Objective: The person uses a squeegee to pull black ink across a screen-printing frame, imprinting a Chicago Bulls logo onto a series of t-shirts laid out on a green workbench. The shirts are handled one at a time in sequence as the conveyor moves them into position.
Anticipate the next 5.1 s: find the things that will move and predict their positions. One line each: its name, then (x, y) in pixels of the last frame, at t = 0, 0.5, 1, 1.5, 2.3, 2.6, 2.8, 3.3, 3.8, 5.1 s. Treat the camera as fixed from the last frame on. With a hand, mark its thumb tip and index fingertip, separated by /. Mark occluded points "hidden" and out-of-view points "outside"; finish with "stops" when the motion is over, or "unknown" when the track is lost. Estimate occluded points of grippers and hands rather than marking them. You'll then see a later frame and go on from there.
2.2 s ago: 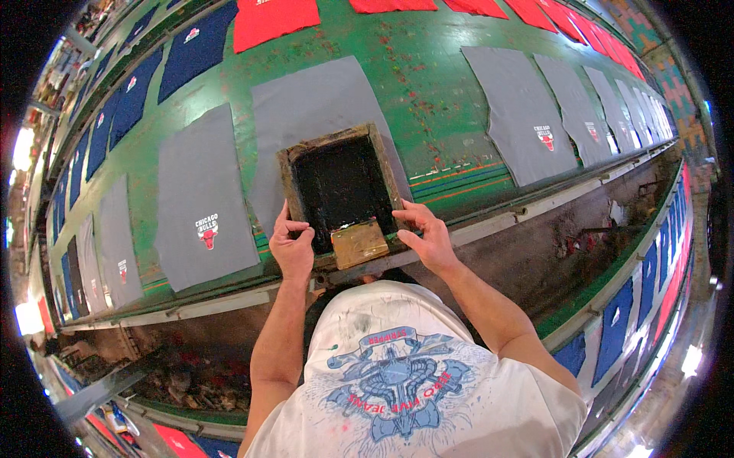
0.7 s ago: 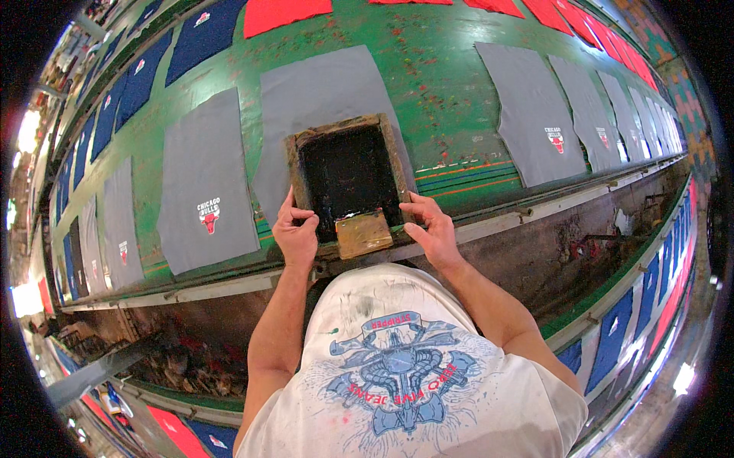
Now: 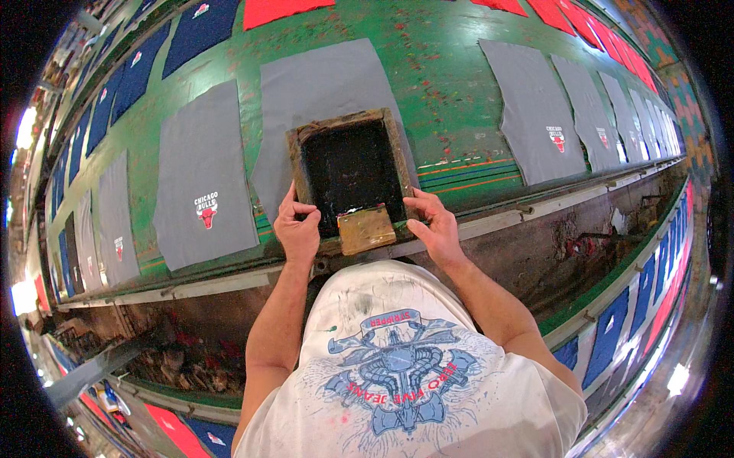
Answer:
wooden screen-printing frame: (352, 177) (353, 177) (353, 174) (352, 177) (353, 173) (349, 175) (351, 174) (296, 165) (202, 247) (404, 208)
small wooden squeegee: (366, 229) (366, 229) (363, 229) (364, 200) (358, 223) (362, 231) (366, 235) (327, 232) (230, 310) (441, 274)
left hand: (313, 211)/(311, 211) (315, 209)/(313, 210) (314, 210)/(312, 211) (316, 210)/(313, 211) (315, 212)/(313, 212) (315, 209)/(311, 211) (315, 213)/(311, 217) (274, 218)/(269, 218) (181, 288)/(179, 281) (354, 258)/(352, 255)
right hand: (409, 223)/(406, 200) (411, 220)/(409, 198) (384, 242)/(367, 226) (377, 198)/(360, 194) (373, 235)/(352, 223) (385, 225)/(390, 191) (402, 212)/(413, 175) (354, 222)/(354, 168) (272, 309)/(243, 257) (490, 253)/(464, 207)

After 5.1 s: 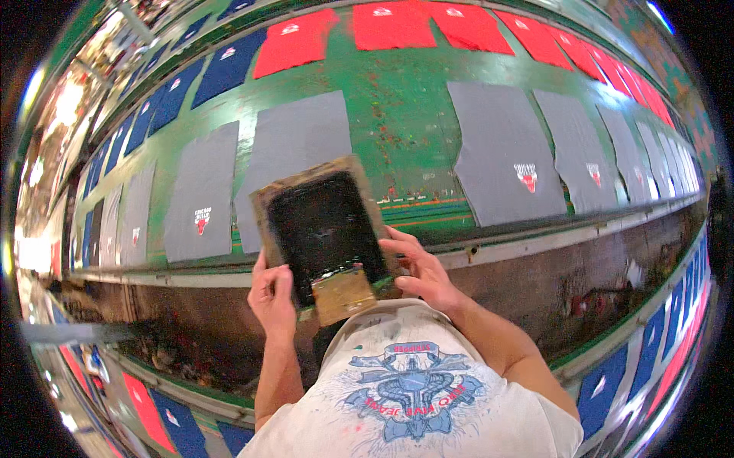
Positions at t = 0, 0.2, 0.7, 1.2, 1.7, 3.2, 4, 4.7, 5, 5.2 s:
wooden screen-printing frame: (323, 235) (378, 218) (436, 201) (390, 210) (385, 217) (448, 212) (502, 179) (526, 183) stops
small wooden squeegee: (343, 294) (400, 277) (443, 258) (394, 265) (390, 272) (478, 264) (524, 224) (546, 223) stops
left hand: (285, 271)/(284, 269) (349, 257)/(342, 246) (404, 224)/(399, 210) (354, 231)/(350, 223) (352, 240)/(348, 232) (401, 271)/(385, 242) (463, 218)/(461, 198) (501, 213)/(502, 204) stops
right hand: (397, 284)/(383, 240) (449, 263)/(436, 223) (499, 254)/(491, 223) (458, 264)/(450, 228) (453, 270)/(447, 232) (532, 238)/(504, 210) (559, 216)/(541, 195) (572, 222)/(561, 200) stops

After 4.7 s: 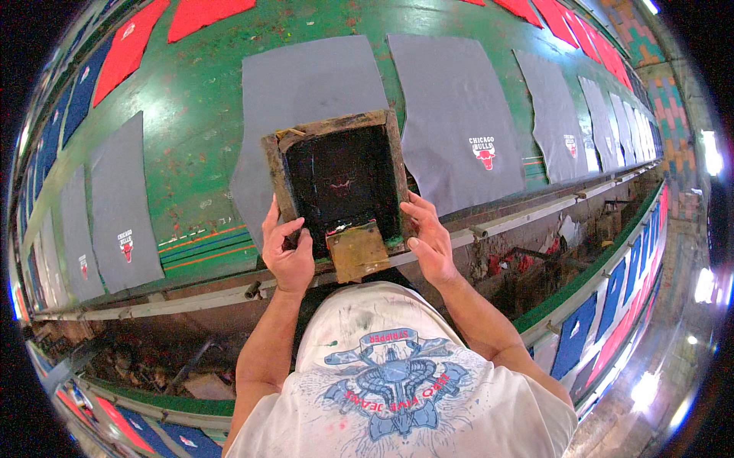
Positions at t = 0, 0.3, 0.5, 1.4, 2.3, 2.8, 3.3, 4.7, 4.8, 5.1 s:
small wooden squeegee: (358, 251) (358, 248) (358, 247) (356, 245) (348, 196) (333, 183) (350, 234) (365, 228) stops
left hand: (304, 230)/(300, 222) (304, 226)/(301, 219) (304, 224)/(300, 219) (303, 222)/(300, 218) (302, 215)/(289, 191) (297, 211)/(288, 191) (299, 210)/(289, 190) (308, 213)/(296, 183) stops
right hand: (411, 243)/(402, 205) (410, 238)/(403, 200) (407, 239)/(402, 200) (402, 245)/(399, 223) (367, 197)/(347, 190) (353, 192)/(329, 183) (370, 255)/(348, 240) (409, 207)/(408, 186) (408, 211)/(406, 188) (406, 215)/(406, 190)

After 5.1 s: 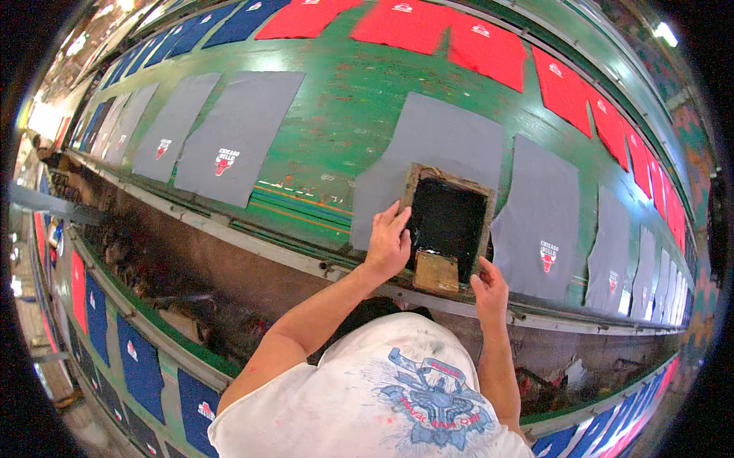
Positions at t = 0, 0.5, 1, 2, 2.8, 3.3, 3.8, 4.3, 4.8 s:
wooden screen-printing frame: (445, 229) (440, 226) (497, 230) (541, 265) (538, 264) (532, 261) (539, 262) stops
small wooden squeegee: (437, 273) (423, 271) (483, 281) (531, 308) (528, 304) (537, 303) (541, 296) (554, 247) (543, 276)
left hand: (404, 234)/(407, 207) (388, 234)/(400, 210) (449, 244)/(459, 229) (512, 282)/(521, 275) (504, 276)/(509, 265) (503, 274)/(507, 267) (510, 271)/(514, 252) (507, 268)/(518, 253) (506, 266)/(512, 253)
right hand: (472, 278)/(480, 260) (461, 272)/(469, 256) (518, 287)/(521, 272) (555, 313)/(557, 301) (557, 311)/(564, 295) (546, 321)/(554, 308) (546, 311)/(544, 296) (562, 255)/(554, 244) (544, 285)/(541, 272)

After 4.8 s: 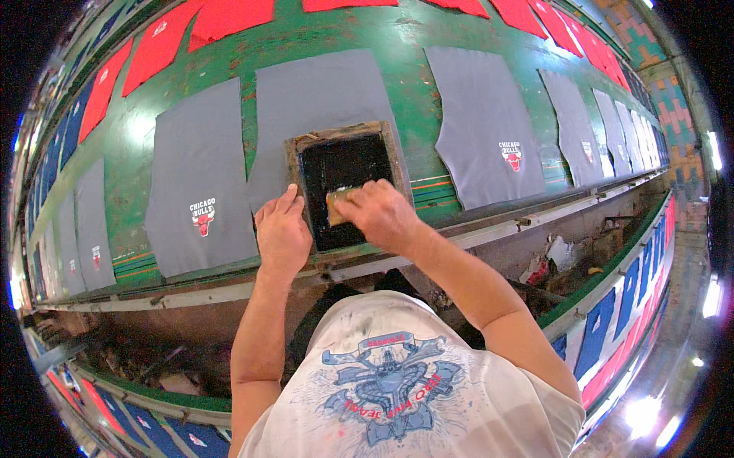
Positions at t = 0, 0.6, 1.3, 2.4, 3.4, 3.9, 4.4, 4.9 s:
wooden screen-printing frame: (349, 189) (343, 187) (347, 184) (507, 159) (503, 164) (504, 162) (507, 163) (510, 165)
small wooden squeegee: (346, 206) (360, 240) (364, 241) (526, 206) (521, 205) (522, 204) (518, 198) (532, 145)
left hand: (297, 218)/(299, 199) (294, 215)/(291, 199) (300, 227)/(297, 205) (487, 192)/(492, 187) (478, 192)/(476, 185) (475, 191)/(475, 188) (483, 186)/(480, 166) (485, 184)/(485, 168)
right hand: (358, 215)/(341, 204) (374, 249)/(363, 226) (402, 231)/(400, 203) (542, 204)/(541, 190) (541, 203)/(536, 186) (542, 204)/(541, 184) (531, 211)/(523, 196) (536, 155)/(538, 146)

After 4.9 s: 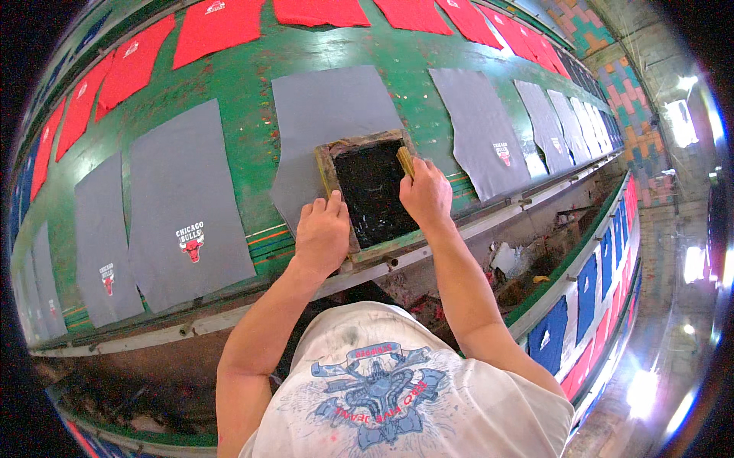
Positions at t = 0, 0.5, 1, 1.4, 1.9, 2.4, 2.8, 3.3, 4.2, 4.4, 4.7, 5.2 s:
wooden screen-printing frame: (373, 195) (373, 194) (372, 193) (369, 195) (371, 191) (374, 187) (433, 161) (500, 156) (497, 161) stops
small wooden squeegee: (407, 164) (370, 157) (368, 171) (370, 201) (387, 240) (392, 240) (449, 211) (516, 193) (514, 194) (514, 194) (513, 193) (520, 189)
left hand: (340, 224)/(340, 204) (341, 220)/(339, 204) (332, 221)/(328, 206) (326, 227)/(326, 208) (336, 222)/(325, 197) (338, 227)/(338, 210) (394, 199)/(397, 187) (485, 182)/(492, 175) (481, 185)/(482, 180) stops
right hand: (409, 175)/(414, 164) (375, 167)/(374, 155) (385, 169)/(367, 166) (387, 206)/(373, 198) (405, 255)/(391, 237) (423, 234)/(420, 207) (479, 207)/(474, 187) (530, 188)/(525, 178) (529, 191)/(522, 179) (529, 191)/(522, 178) (529, 188)/(522, 177) (539, 195)/(541, 184)

